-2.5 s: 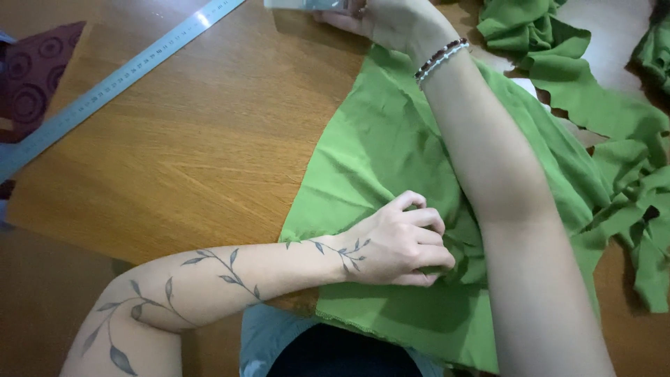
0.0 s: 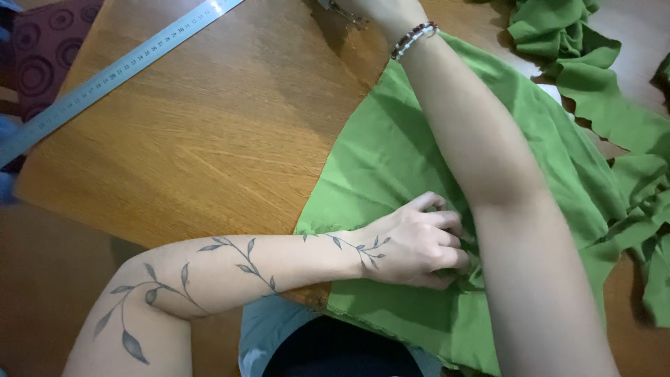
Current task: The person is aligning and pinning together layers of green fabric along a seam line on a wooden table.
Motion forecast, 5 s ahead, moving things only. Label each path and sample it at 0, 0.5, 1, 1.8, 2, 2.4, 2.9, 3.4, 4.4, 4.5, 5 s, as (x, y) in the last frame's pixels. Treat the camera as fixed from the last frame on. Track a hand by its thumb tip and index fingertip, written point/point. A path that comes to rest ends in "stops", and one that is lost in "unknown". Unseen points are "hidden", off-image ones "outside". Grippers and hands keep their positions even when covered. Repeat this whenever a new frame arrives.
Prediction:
large green fabric panel: (414, 168) (419, 166) (423, 170) (417, 173) (422, 170) (429, 169) (478, 197) (497, 196) (518, 202) (516, 204) (523, 209)
long green fabric strip: (623, 232) (626, 228) (650, 237) outside outside outside outside (646, 281) (643, 285) (643, 285) (646, 291)
sewing pin with pale head: hidden hidden hidden hidden hidden outside hidden hidden hidden hidden (502, 284)
left hand: (454, 272)/(448, 262) (456, 270)/(451, 265) (453, 280)/(459, 271) (451, 285)/(457, 274) (454, 282)/(458, 273) (453, 286)/(460, 276) (460, 281)/(469, 270) (477, 272)/(478, 270) (495, 274)/(487, 272) (493, 272)/(487, 271) (504, 283)/(491, 279)

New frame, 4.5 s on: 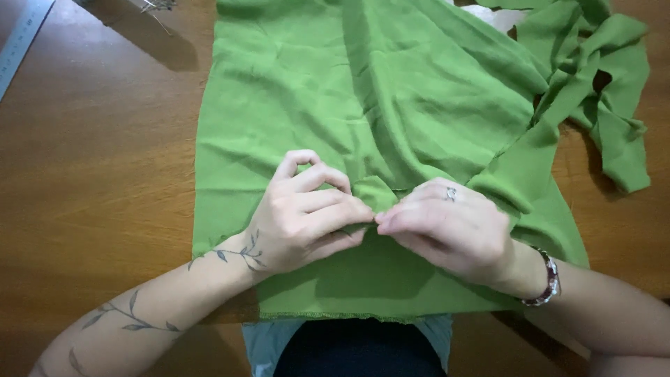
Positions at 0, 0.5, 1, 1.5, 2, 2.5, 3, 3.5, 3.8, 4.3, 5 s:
long green fabric strip: (520, 165) (516, 172) (518, 166) (522, 166) (514, 168) (510, 167) (508, 169) (507, 169) (509, 170) (526, 160) (540, 143)
left hand: (371, 216)/(366, 217) (374, 225)/(367, 224) (371, 217)/(364, 218) (371, 216)/(364, 218) (371, 222)/(367, 217) (364, 211)/(362, 221) (366, 211)/(363, 224) (367, 211)/(364, 225) (368, 215)/(366, 220) (365, 200)/(353, 210) (358, 193)/(370, 183)
right hand: (387, 228)/(384, 225) (388, 258)/(374, 252) (373, 252)/(400, 242) (376, 227)/(384, 219) (388, 237)/(378, 239) (391, 247)/(380, 247) (389, 248)/(380, 242) (385, 235)/(380, 239) (374, 241)/(378, 245) (380, 222)/(397, 198) (410, 207)/(415, 171)

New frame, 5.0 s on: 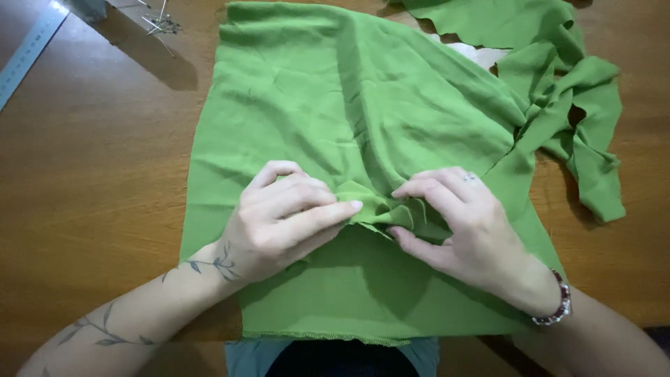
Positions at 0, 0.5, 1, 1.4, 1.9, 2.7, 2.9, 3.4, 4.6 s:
large green fabric panel: (356, 147) (355, 156) (349, 165) (348, 158) (349, 161) (356, 156) stops
long green fabric strip: (513, 173) (478, 186) (468, 190) (498, 198) (485, 201) (458, 194) (457, 195) (454, 196) (462, 200)
left hand: (342, 214)/(353, 205) (341, 225)/(344, 224) (350, 236)/(347, 234) (340, 227)/(342, 220) (330, 220)/(336, 233) (324, 231)/(317, 247) (329, 231)/(336, 237) (329, 222)/(341, 230) (325, 229)/(334, 242)
right hand: (393, 228)/(399, 194) (471, 199)/(462, 197) (464, 173)/(474, 117) (387, 213)/(391, 178) (388, 208)/(390, 213) (350, 258)/(373, 231) (353, 248)/(373, 235) (365, 237)/(367, 234) (353, 239)/(371, 235)

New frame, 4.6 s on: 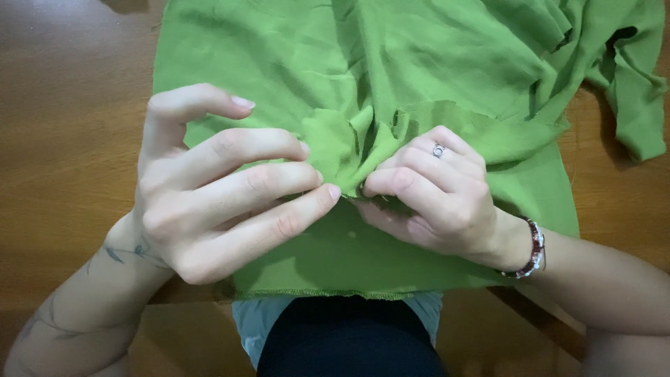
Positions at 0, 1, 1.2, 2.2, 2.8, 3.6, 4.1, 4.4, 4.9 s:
large green fabric panel: (356, 89) (357, 89) (352, 90) (341, 98) (324, 86) (278, 104) (306, 104) (310, 97) (321, 93)
long green fabric strip: (492, 134) (505, 128) (502, 128) (484, 136) (492, 121) (550, 50) (450, 164) (438, 135) (457, 120)
sewing pin with orange head: hidden hidden hidden hidden hidden hidden hidden (412, 166) (376, 198)
left hand: (311, 179)/(326, 195) (332, 177)/(312, 208) (333, 168)/(333, 190) (337, 167)/(358, 186) (352, 193)/(346, 190) (354, 211)/(349, 198) (358, 206)/(348, 203) (356, 197)/(349, 200) (349, 188)/(347, 192)
right hand: (352, 192)/(373, 186) (386, 168)/(400, 177) (385, 168)/(392, 164) (367, 182)/(379, 190) (377, 172)/(369, 145) outside (311, 63)/(297, 63) (417, 181)/(427, 162) (403, 200)/(421, 199)

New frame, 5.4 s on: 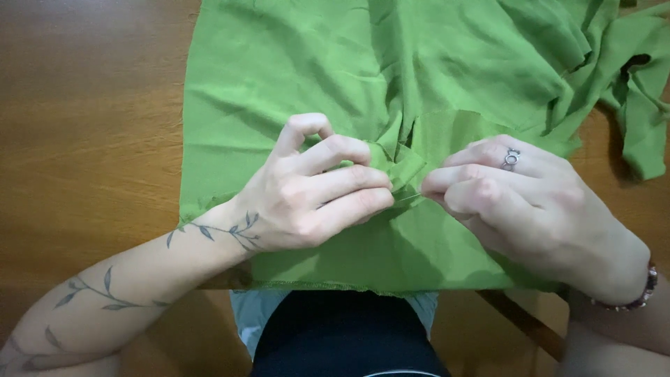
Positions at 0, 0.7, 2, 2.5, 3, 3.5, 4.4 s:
long green fabric strip: (492, 129) (492, 136) (476, 150) (470, 141) (464, 133) (458, 128) (453, 123)
sewing pin with orange head: (409, 197) (395, 195) (393, 215) (395, 206) (437, 161) (473, 121) (456, 114)
left hand: (392, 185)/(382, 193) (389, 185)/(381, 188) (380, 199)/(384, 204) (381, 190)/(384, 199) (379, 174)/(386, 174) (371, 163)/(370, 145) (361, 144)/(378, 139)
right hand: (443, 194)/(458, 207) (399, 206)/(400, 194) (408, 227)/(399, 234) (402, 228)/(416, 215) (421, 193)/(430, 182) (465, 125)/(486, 105) (459, 114)/(476, 104)

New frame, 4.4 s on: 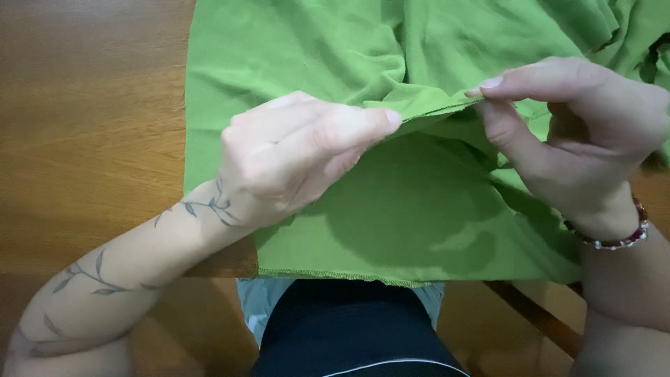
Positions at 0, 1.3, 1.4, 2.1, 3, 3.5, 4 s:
large green fabric panel: (387, 73) (394, 73) (397, 73) (383, 79) (385, 59) (369, 108) (354, 123)
long green fabric strip: (471, 105) (471, 108) (470, 105) (493, 121) (444, 149) (393, 195) (377, 194)
sewing pin with orange head: (474, 94) hidden hidden hidden (373, 211) (340, 231) (330, 232)
left hand: (371, 127)/(389, 121) (387, 176)/(407, 174) (384, 225)/(409, 207) (365, 217)/(366, 212) (259, 269)/(255, 270) (281, 239)/(278, 253) (299, 244)/(302, 246)
right hand: (476, 96)/(495, 84) (496, 116)/(481, 123) (486, 115)/(486, 123) (427, 200)/(439, 184) (594, 128)/(584, 143) (493, 206)/(491, 203) (358, 258)/(354, 248)

